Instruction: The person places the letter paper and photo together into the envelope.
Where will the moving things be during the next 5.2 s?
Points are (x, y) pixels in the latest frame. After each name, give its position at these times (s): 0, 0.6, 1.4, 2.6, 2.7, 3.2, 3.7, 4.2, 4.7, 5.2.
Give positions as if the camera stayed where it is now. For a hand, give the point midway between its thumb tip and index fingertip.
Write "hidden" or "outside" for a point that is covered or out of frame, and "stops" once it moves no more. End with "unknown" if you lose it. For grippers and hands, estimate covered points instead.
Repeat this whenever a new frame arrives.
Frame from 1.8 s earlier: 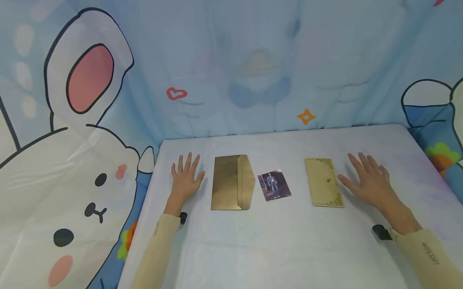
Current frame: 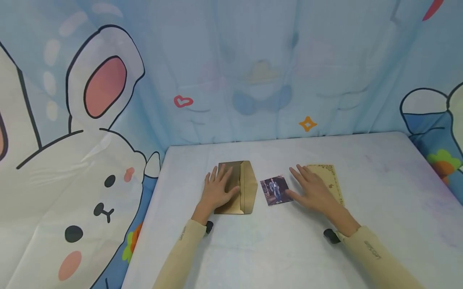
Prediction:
right hand: (300, 179) (285, 182) (268, 184) (259, 187) stops

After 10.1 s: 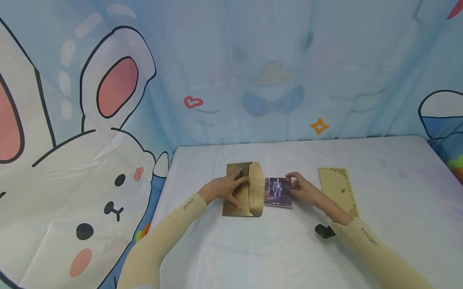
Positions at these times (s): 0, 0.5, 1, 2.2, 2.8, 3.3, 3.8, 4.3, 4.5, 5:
small printed photo: (278, 192) (267, 191) (261, 191) (252, 193) (251, 196) hidden hidden hidden hidden hidden
right hand: (299, 182) (288, 181) (281, 180) (269, 182) (263, 182) (262, 182) (260, 184) (265, 183) (267, 183) (278, 184)

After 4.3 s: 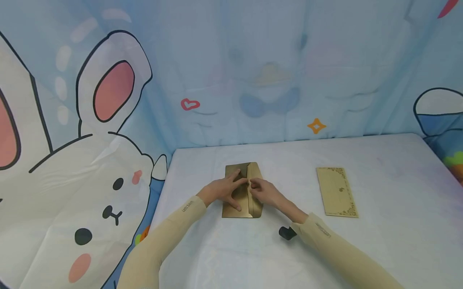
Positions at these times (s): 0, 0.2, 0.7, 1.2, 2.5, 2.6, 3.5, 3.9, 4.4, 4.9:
cream letter paper with ornate border: (336, 191) (336, 191) (336, 191) (336, 191) (336, 191) (336, 191) (335, 191) (335, 191) (329, 191) (322, 190)
right hand: (263, 183) (266, 183) (276, 184) (287, 186) (331, 181) (335, 182) (353, 177) (357, 175) (349, 173) (341, 173)

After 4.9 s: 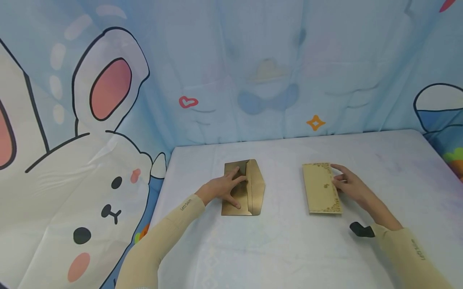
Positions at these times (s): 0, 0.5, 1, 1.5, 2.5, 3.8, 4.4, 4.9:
cream letter paper with ornate border: (321, 188) (315, 186) (309, 187) (300, 187) (277, 187) (258, 187) (254, 186) (251, 186)
right hand: (341, 170) (334, 169) (329, 169) (320, 169) (296, 170) (280, 170) (276, 170) (270, 173)

